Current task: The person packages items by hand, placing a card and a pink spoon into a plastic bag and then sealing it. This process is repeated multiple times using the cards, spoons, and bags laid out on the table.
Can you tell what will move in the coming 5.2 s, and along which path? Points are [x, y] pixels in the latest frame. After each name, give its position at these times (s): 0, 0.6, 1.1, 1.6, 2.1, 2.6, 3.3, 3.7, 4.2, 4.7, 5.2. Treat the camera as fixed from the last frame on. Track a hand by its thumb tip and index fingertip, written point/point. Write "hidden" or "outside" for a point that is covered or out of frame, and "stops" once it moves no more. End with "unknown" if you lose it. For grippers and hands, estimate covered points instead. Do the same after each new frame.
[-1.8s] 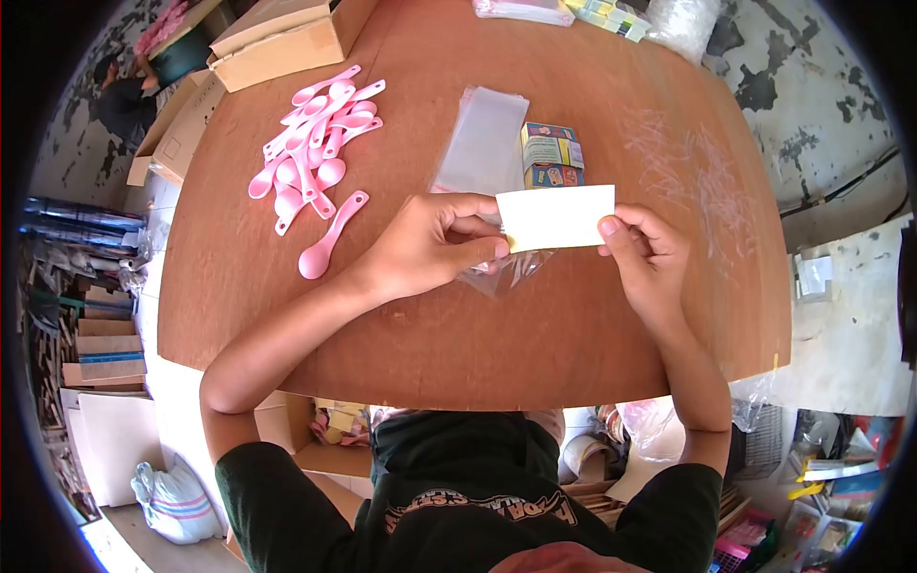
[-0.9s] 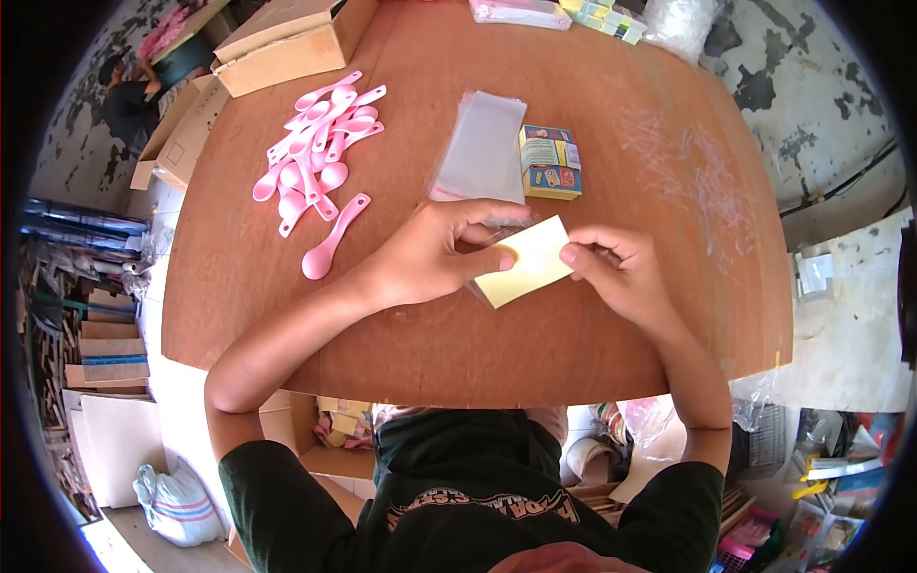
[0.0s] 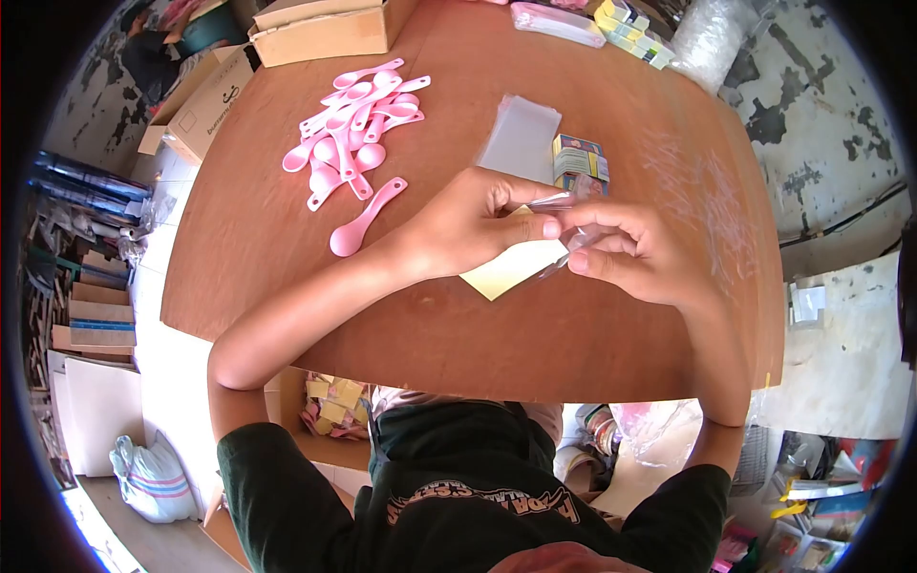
yellow-backed card: [510, 261] [434, 151] [441, 164] [481, 249] [495, 266] [501, 290] [498, 294] [497, 299] [504, 312] [513, 326] [499, 347]
clear plastic bag: [545, 246] [451, 111] [467, 99] [522, 198] [524, 232] [527, 268] [523, 273] [526, 276] [590, 185] [537, 291] [529, 309]
pink plastic spoon: [365, 219] [365, 219] [384, 213] [665, 139] [614, 186] [581, 216] [573, 226] [544, 255] [577, 185] [520, 292] [518, 311]
left hand: [562, 229]/[574, 207] [468, 87]/[467, 71] [480, 99]/[482, 81] [532, 208]/[537, 185] [545, 237]/[554, 205] [555, 245]/[564, 214] [547, 218]/[562, 214] [540, 225]/[557, 216] [542, 216]/[542, 155] [550, 243]/[567, 223] [536, 283]/[560, 247]
right hand: [577, 254]/[558, 226] [508, 150]/[501, 138] [403, 192]/[392, 178] [707, 162]/[694, 148] [672, 176]/[659, 161] [623, 196]/[614, 176] [612, 208]/[629, 194] [585, 224]/[579, 214] [626, 193]/[621, 178] [573, 221]/[575, 206] [571, 243]/[581, 239]

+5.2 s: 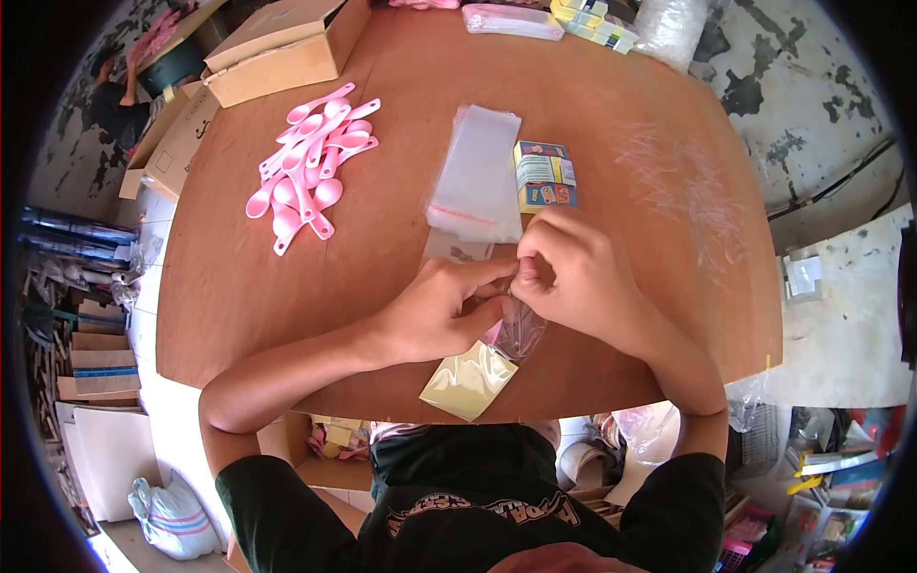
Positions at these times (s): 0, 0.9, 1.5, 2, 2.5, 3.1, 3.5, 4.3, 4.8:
yellow-backed card: [468, 380] [481, 334] [492, 313] [489, 315] [478, 319] [475, 318] [479, 314] [486, 252] [490, 305]
clear plastic bag: [496, 338] [497, 286] [504, 264] [507, 268] [509, 274] [509, 275] [508, 278] [476, 215] [494, 256]
pink plastic spoon: [491, 334] [480, 283] [482, 270] [487, 278] [481, 279] [479, 277] [484, 276] [475, 228] [478, 248]
left hand: [501, 310]/[523, 269] [480, 250]/[489, 215] [486, 236]/[497, 219] [484, 243]/[496, 235] [485, 243]/[499, 238] [482, 241]/[496, 233] [487, 242]/[502, 233] [491, 252]/[483, 166] [497, 261]/[502, 223]
right hand: [533, 264]/[541, 260] [662, 133]/[655, 125] [707, 124]/[693, 112] [709, 155]/[704, 146] [695, 161]/[686, 156] [740, 140]/[705, 154] [710, 162]/[713, 155] [509, 205]/[506, 196] [525, 247]/[518, 230]

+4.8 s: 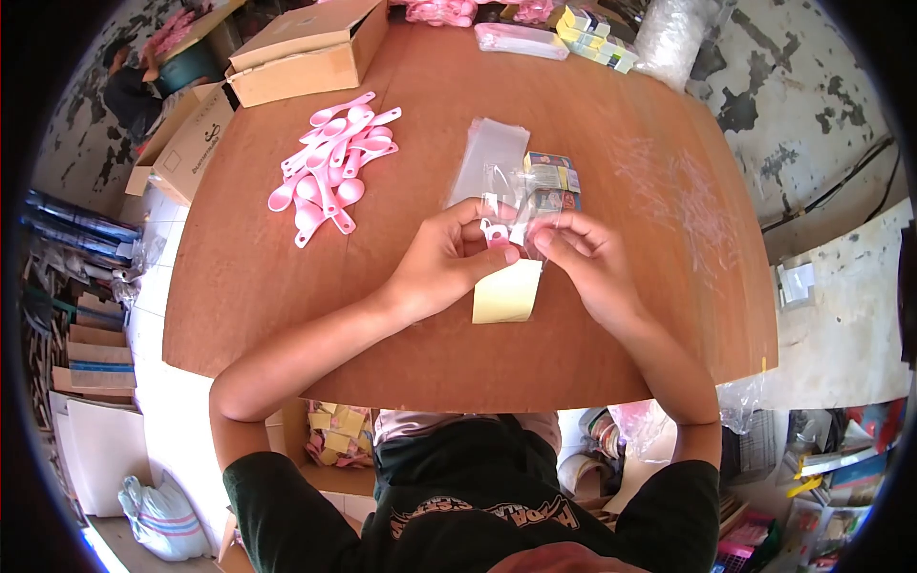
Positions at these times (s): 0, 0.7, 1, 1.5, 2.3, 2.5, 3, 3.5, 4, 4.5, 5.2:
yellow-backed card: [506, 291] [512, 291] [509, 292] [510, 292] [332, 465] hidden hidden hidden hidden hidden hidden
clear plastic bag: [510, 246] [515, 277] [512, 280] [513, 276] [335, 462] hidden hidden hidden hidden hidden hidden
clear plastic bag: [556, 278] [556, 278] [556, 278] [556, 278] [556, 278] [469, 261] [497, 278] [482, 249] [496, 282] [484, 306] [538, 269]
yellow-backed card: hidden hidden hidden hidden hidden hidden [560, 184] [554, 182] [563, 225] [520, 270] [523, 283]
left hand: [513, 250]/[517, 218] [489, 236]/[511, 234] [483, 240]/[505, 241] [492, 246]/[499, 247] [330, 476]/[350, 445] [353, 486]/[373, 449] [495, 289]/[507, 263] [484, 242]/[491, 221] [498, 274]/[510, 236] [511, 281]/[523, 233] [580, 234]/[588, 220]
right hand: [538, 238]/[531, 225] [558, 241]/[546, 237] [557, 248]/[544, 245] [551, 258]/[545, 248] [544, 240]/[542, 223] [491, 273]/[502, 258] [525, 278]/[525, 273] [568, 221]/[570, 211] [615, 220]/[607, 216] [560, 248]/[555, 246] [568, 262]/[556, 250]

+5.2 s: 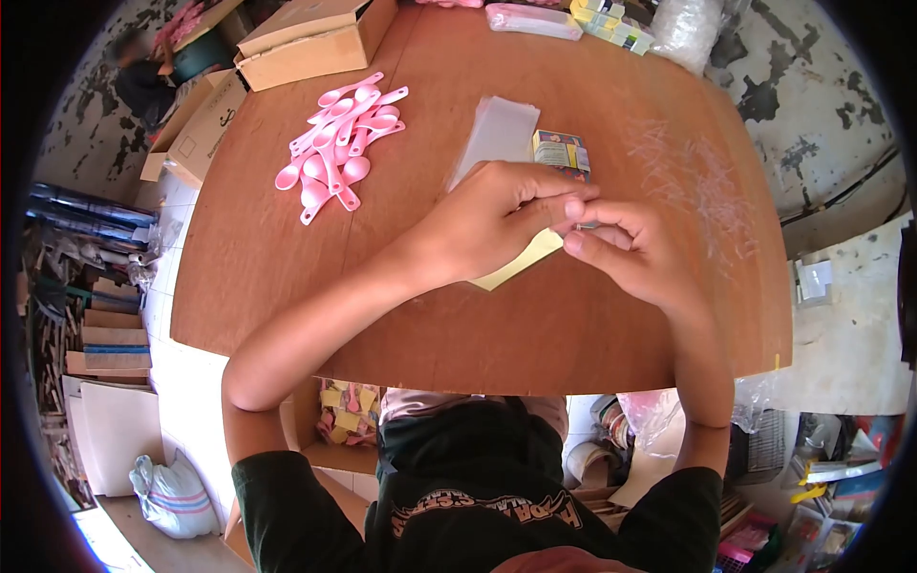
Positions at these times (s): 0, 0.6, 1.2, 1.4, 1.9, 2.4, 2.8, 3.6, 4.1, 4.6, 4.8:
clear plastic bag: [533, 244] [478, 248] [458, 294] [458, 289] [480, 281] [485, 291] [498, 296] [543, 284] [536, 309] [553, 322] [543, 297]
yellow-backed card: [516, 258] [465, 273] [437, 309] [441, 307] [461, 304] [475, 306] [494, 305] [533, 297] [527, 329] [535, 351] [533, 332]
pink plastic spoon: hidden hidden [361, 94] [385, 97] [588, 176] [556, 222] [554, 227] [565, 248] [557, 271] [563, 308] [549, 279]
left hand: [579, 209]/[590, 195] [513, 254]/[522, 210] [486, 315]/[507, 296] [491, 303]/[507, 281] [509, 290]/[515, 271] [518, 294]/[525, 263] [529, 252]/[542, 251] [558, 231]/[570, 228] [552, 247]/[562, 231] [548, 291]/[569, 270] [535, 258]/[555, 231]
right hand: [568, 239]/[556, 226] [535, 190]/[518, 190] [368, 127]/[361, 117] [410, 123]/[398, 113] [584, 177]/[606, 126] [568, 208]/[587, 166] [572, 212]/[585, 176] [589, 213]/[592, 203] [582, 229]/[583, 216] [588, 252]/[597, 254] [632, 192]/[627, 201]

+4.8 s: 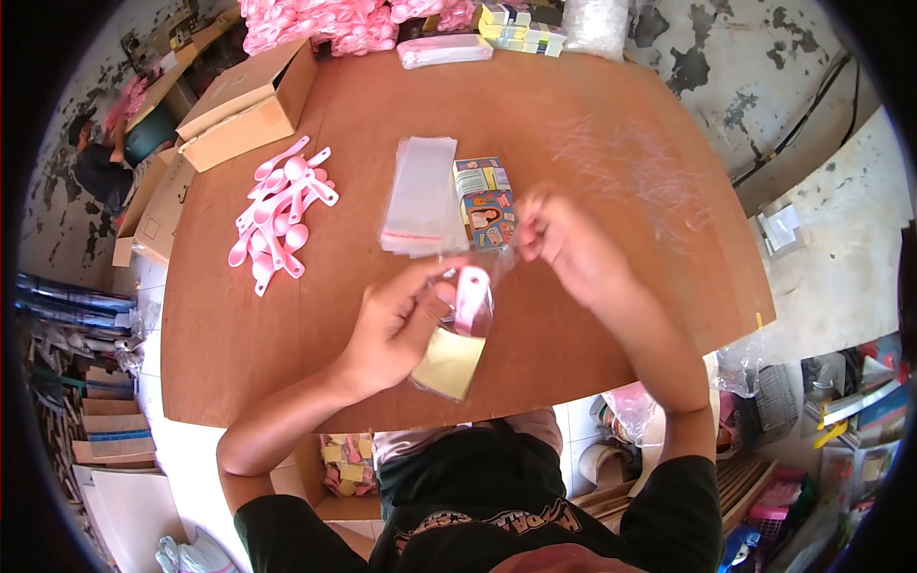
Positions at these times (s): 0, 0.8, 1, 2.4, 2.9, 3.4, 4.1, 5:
clear plastic bag: [458, 327] [443, 271] [442, 272] [441, 301] [438, 307] [434, 308] hidden hidden
yellow-backed card: [449, 362] [431, 313] [435, 307] [442, 313] [438, 315] [434, 315] hidden hidden
pink plastic spoon: [467, 308] [455, 257] [454, 266] [451, 266] [449, 269] [446, 266] hidden hidden
left hand: [449, 291]/[464, 261] [425, 236]/[439, 243] [420, 242]/[428, 222] [416, 255]/[429, 251] [406, 275]/[419, 265] [418, 288]/[419, 271] [340, 501]/[348, 479] [365, 253]/[386, 219]
right hand: [535, 202]/[534, 213] [529, 186]/[516, 171] [456, 223]/[449, 210] [463, 252]/[454, 248] [474, 267]/[457, 264] [463, 284]/[456, 270] [448, 227]/[445, 221] [427, 207]/[427, 213]

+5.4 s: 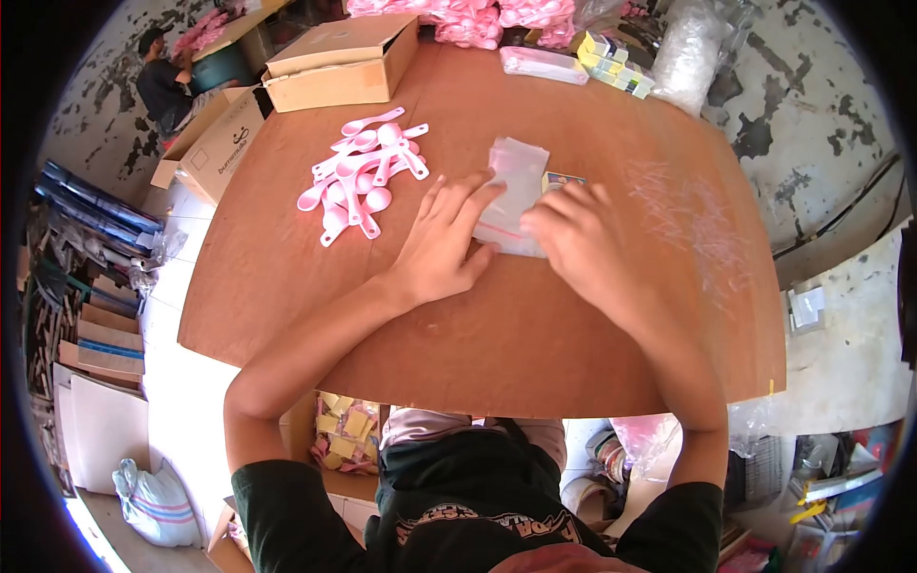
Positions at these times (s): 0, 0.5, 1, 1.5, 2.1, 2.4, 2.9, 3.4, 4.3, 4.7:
clear plastic bag: [513, 198] [505, 219] [493, 212] [505, 252] [504, 281] [517, 289] [571, 265] [562, 260] [495, 287] [502, 281]
yellow-backed card: hidden [570, 233] [573, 201] [590, 226] [546, 261] [548, 267] [545, 279] [533, 296] [487, 309] [489, 309]
pink plastic spoon: hidden hidden hidden [377, 158] [377, 158] [377, 158] [377, 158] [377, 158] [368, 154] [369, 129]
left hand: [481, 239]/[496, 206] [488, 221]/[494, 214] [476, 216]/[482, 201] [494, 252]/[500, 226] [522, 268]/[534, 241] [551, 255]/[559, 228] [593, 237]/[601, 226] [572, 288]/[579, 250] [517, 290]/[533, 265] [516, 290]/[532, 264]
right hand: [537, 224]/[539, 224] [577, 259]/[580, 236] [595, 231]/[597, 226] [632, 231]/[626, 222] [582, 254]/[578, 238] [589, 252]/[586, 243] [583, 274]/[576, 260] [578, 274]/[566, 264] [399, 149]/[390, 136] [408, 135]/[405, 131]

